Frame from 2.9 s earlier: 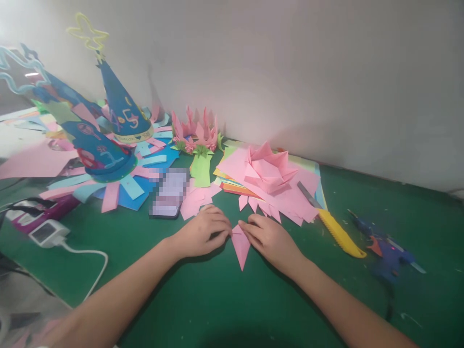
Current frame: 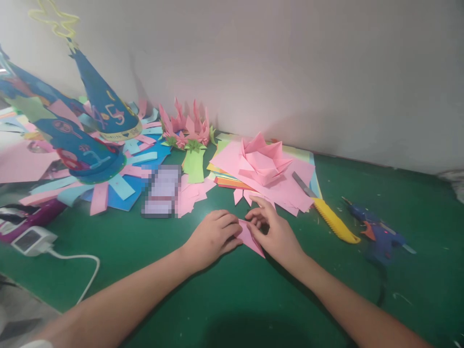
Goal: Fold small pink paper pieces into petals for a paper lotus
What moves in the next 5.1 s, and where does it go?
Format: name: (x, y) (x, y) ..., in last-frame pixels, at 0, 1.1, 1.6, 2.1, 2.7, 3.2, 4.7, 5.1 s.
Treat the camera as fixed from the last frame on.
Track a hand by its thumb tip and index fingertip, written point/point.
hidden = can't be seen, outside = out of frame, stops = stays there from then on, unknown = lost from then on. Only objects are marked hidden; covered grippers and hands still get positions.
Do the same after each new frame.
left hand: (244, 240)/(240, 235) (240, 236)/(243, 232) (237, 231)/(243, 231) stops
right hand: (252, 223)/(248, 201) (250, 229)/(248, 232) (253, 228)/(245, 229) (251, 232)/(247, 236) (251, 232)/(244, 233) (252, 232)/(247, 235) (255, 233)/(254, 238) (256, 233)/(260, 241)

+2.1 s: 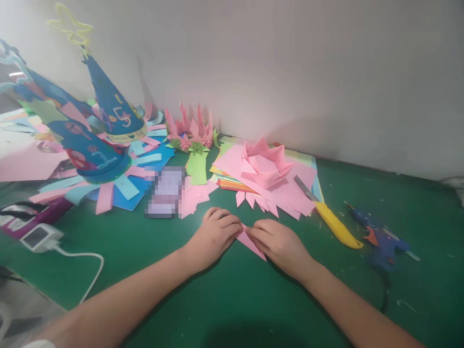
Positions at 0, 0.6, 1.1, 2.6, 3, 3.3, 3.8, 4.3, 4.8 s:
small folded pink paper petal: (248, 241) (248, 240) (247, 241) (249, 240) (249, 239) (246, 230) stops
left hand: (239, 232)/(243, 233) (239, 231)/(242, 233) (238, 231)/(241, 232) (235, 231)/(242, 232) (237, 232)/(242, 232) (238, 232)/(235, 232) (235, 235)/(241, 238) (246, 248)/(254, 235) (243, 249)/(250, 244)
right hand: (253, 234)/(249, 238) (253, 234)/(246, 235) (254, 235)/(248, 237) (257, 235)/(256, 241) (258, 235)/(262, 244) (253, 240)/(248, 225) (251, 227)/(243, 217) (260, 219)/(245, 211) (265, 217)/(257, 224)

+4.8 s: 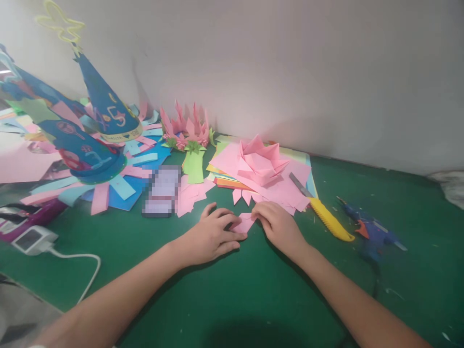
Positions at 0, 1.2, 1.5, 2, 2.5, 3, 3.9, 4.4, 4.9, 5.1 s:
left hand: (239, 245)/(247, 240) (236, 226)/(240, 230) (235, 227)/(240, 223) (235, 223)/(240, 228) (235, 224)/(238, 225) (237, 225)/(237, 224) (236, 224)/(236, 225) (236, 224)/(236, 225) (234, 227)/(236, 228) (232, 227)/(236, 228)
right hand: (261, 214)/(254, 221) (246, 234)/(240, 234) (245, 235)/(239, 232) (244, 231)/(239, 233) (243, 224)/(245, 228) (244, 224)/(243, 226) (245, 221)/(244, 227) (246, 222)/(240, 224) (246, 227)/(236, 216) (244, 229)/(236, 222)

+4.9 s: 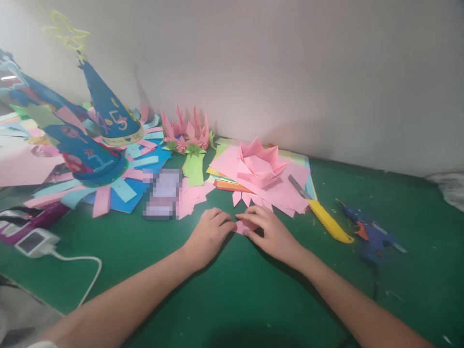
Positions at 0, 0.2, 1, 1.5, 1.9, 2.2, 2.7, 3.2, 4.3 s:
small folded pink paper petal: (242, 227) (244, 229) (242, 233) (243, 241) (241, 240) stops
left hand: (234, 228)/(236, 230) (232, 229)/(236, 230) (232, 237)/(242, 232) (236, 238)/(239, 238) (234, 238)/(240, 237) (232, 235)/(238, 234) stops
right hand: (245, 228)/(236, 218) (244, 231)/(236, 224) (246, 222)/(240, 226) (240, 229)/(235, 224) (242, 230)/(235, 228) (243, 232)/(238, 230) (244, 230)/(244, 234) (243, 231)/(243, 234) (242, 231)/(240, 236)

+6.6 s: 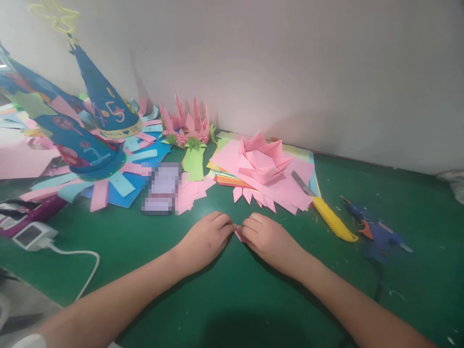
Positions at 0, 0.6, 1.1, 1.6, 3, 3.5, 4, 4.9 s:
left hand: (230, 233)/(235, 232) (227, 236)/(236, 233) (229, 232)/(237, 231) (223, 239)/(244, 229) (235, 230)/(232, 233) (237, 231)/(232, 236) (236, 226)/(233, 232) (232, 224)/(233, 230)
right hand: (241, 232)/(246, 241) (246, 233)/(246, 239) (250, 232)/(250, 236) (256, 231)/(258, 238) (246, 233)/(241, 234) (243, 229)/(242, 233) (240, 227)/(243, 232) (239, 224)/(242, 229)

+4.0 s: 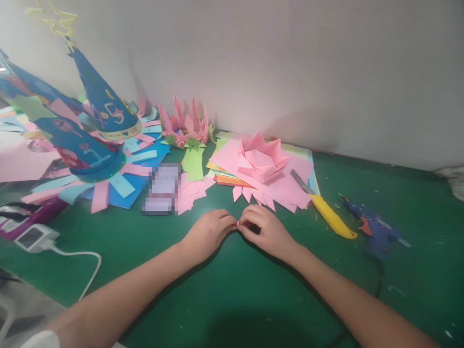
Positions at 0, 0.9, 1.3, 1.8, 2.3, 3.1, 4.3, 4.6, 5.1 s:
small folded pink paper petal: (238, 224) (235, 226) (233, 225) (234, 227) (234, 227) (239, 225) (255, 216) (258, 219) (260, 210)
left hand: (236, 224)/(234, 231) (233, 223)/(233, 229) (225, 221)/(235, 227) (226, 224)/(234, 225) (224, 224)/(234, 226) (234, 225)/(234, 222) (248, 218)/(245, 226) (245, 221)/(248, 227) (251, 220)/(240, 198)
right hand: (240, 225)/(243, 231) (239, 223)/(242, 228) (240, 223)/(241, 228) (239, 223)/(243, 229) (239, 224)/(244, 229) (238, 225)/(242, 225) (248, 217)/(251, 219) (252, 223)/(254, 225) (265, 208)/(260, 208)

